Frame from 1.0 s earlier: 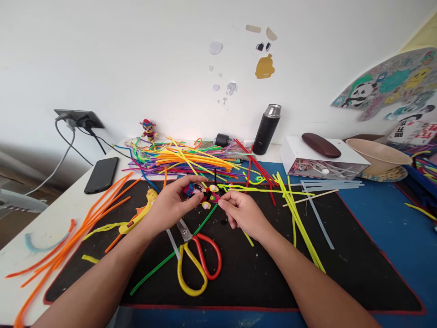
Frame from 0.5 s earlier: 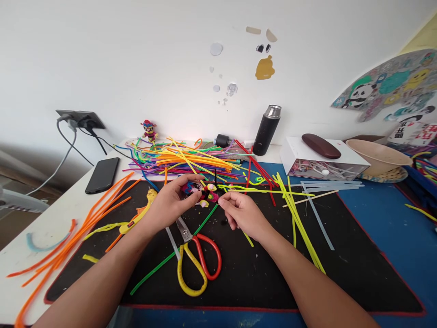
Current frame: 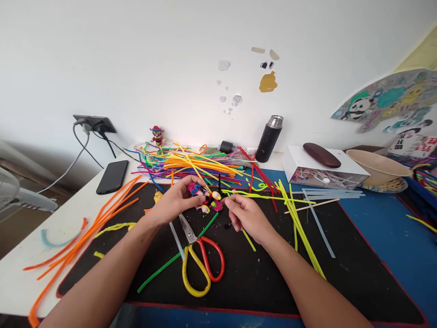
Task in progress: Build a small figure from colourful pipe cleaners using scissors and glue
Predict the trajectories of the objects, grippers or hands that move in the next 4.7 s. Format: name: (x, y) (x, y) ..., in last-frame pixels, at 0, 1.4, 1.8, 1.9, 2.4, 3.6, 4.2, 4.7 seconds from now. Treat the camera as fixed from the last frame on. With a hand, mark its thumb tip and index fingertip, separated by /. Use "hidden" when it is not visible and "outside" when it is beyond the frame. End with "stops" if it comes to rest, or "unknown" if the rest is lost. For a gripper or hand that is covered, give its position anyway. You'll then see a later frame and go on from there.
multicoloured pipe cleaner figure: (208, 198) (196, 192) (191, 190) (189, 191) (188, 195) (193, 193) (194, 190) (194, 190)
left hand: (207, 197)/(203, 186) (204, 186)/(205, 183) (201, 182)/(203, 183) (201, 182)/(203, 183) (204, 186)/(205, 185) (195, 184)/(192, 179) (206, 191)/(205, 191) (213, 204)/(212, 208)
right hand: (224, 198)/(223, 205) (224, 199)/(223, 204) (222, 210)/(224, 215) (226, 220)/(225, 223) (230, 226)/(228, 226) (219, 198)/(222, 201) (215, 203)/(217, 206) (215, 206)/(216, 208)

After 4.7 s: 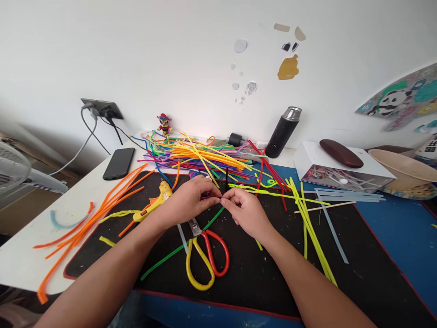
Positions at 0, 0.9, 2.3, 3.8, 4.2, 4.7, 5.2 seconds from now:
yellow hot glue gun: (156, 200) (156, 200) (116, 168) (212, 186) (214, 189) stops
single orange pipe cleaner: (130, 225) (130, 225) (153, 194) (228, 245) stops
left hand: (221, 198)/(220, 202) (217, 191)/(214, 193) (139, 182)/(132, 192) (221, 198)/(212, 204) (221, 203)/(209, 208) stops
right hand: (222, 200)/(223, 202) (223, 199)/(224, 203) (224, 199)/(225, 204) (240, 183)/(242, 189) (241, 182)/(243, 188) stops

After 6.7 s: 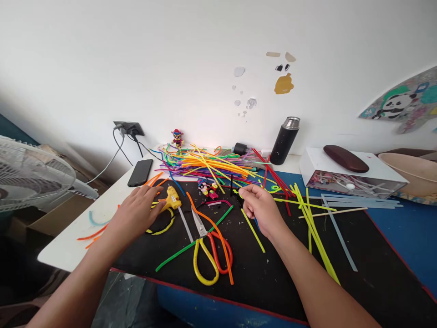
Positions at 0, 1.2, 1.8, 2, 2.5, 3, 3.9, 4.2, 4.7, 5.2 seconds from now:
multicoloured pipe cleaner figure: (208, 190) (208, 190) (208, 190) (208, 190) (208, 190) (208, 190) (209, 189) (210, 189) (214, 187) (222, 194)
bunch of orange pipe cleaners: (99, 233) (99, 233) (99, 233) (112, 217) (113, 213) (172, 146) (206, 162) stops
single orange pipe cleaner: (220, 233) (198, 153) hidden hidden hidden hidden hidden hidden hidden hidden
left hand: (168, 200)/(166, 192) (192, 157)/(193, 143) (141, 206)/(133, 199) (139, 204)/(131, 206) (132, 205)/(123, 208) (176, 150)/(171, 150) (195, 189)/(211, 184) (201, 187)/(213, 185) (204, 185)/(216, 181) (211, 191)/(226, 188)
right hand: (238, 189)/(244, 195) (234, 191)/(240, 199) (229, 195)/(235, 201) (229, 195)/(234, 202) (227, 199)/(232, 205) (228, 199)/(231, 204) (235, 191)/(239, 197) (234, 193)/(237, 199) (232, 195)/(235, 200) (235, 190)/(238, 196)

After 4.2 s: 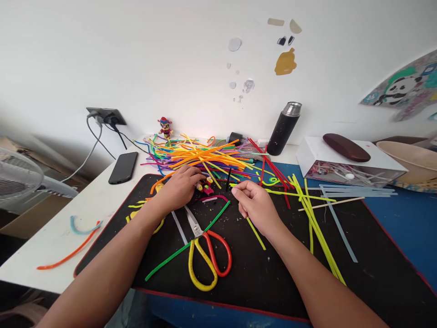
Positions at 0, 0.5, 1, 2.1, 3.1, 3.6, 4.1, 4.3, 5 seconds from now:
multicoloured pipe cleaner figure: (204, 185) (208, 183) (217, 191) (233, 200) (231, 198) (204, 177) (205, 179) (208, 182) (209, 184)
left hand: (194, 182)/(208, 179) (197, 180)/(210, 175) (205, 187)/(222, 183) (217, 199)/(237, 191) (226, 197)/(229, 185) (194, 170)/(196, 171) (198, 170)/(198, 172) (202, 174)/(202, 173) (204, 176)/(205, 170)
right hand: (231, 188)/(235, 194) (230, 191)/(233, 196) (233, 186)/(236, 192) (231, 187)/(231, 196) (232, 191)/(230, 196) (231, 190)/(234, 195) (229, 192)/(233, 199) (228, 193)/(233, 199) (227, 196)/(231, 202)

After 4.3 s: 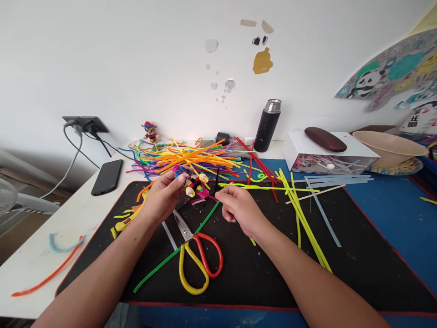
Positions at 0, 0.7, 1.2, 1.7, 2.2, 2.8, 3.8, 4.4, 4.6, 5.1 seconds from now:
right hand: (214, 194)/(221, 199) (213, 196)/(219, 202) (213, 196)/(219, 202) (212, 197)/(219, 202) (212, 196)/(218, 201) (212, 194)/(217, 201) (215, 190)/(211, 197) stops

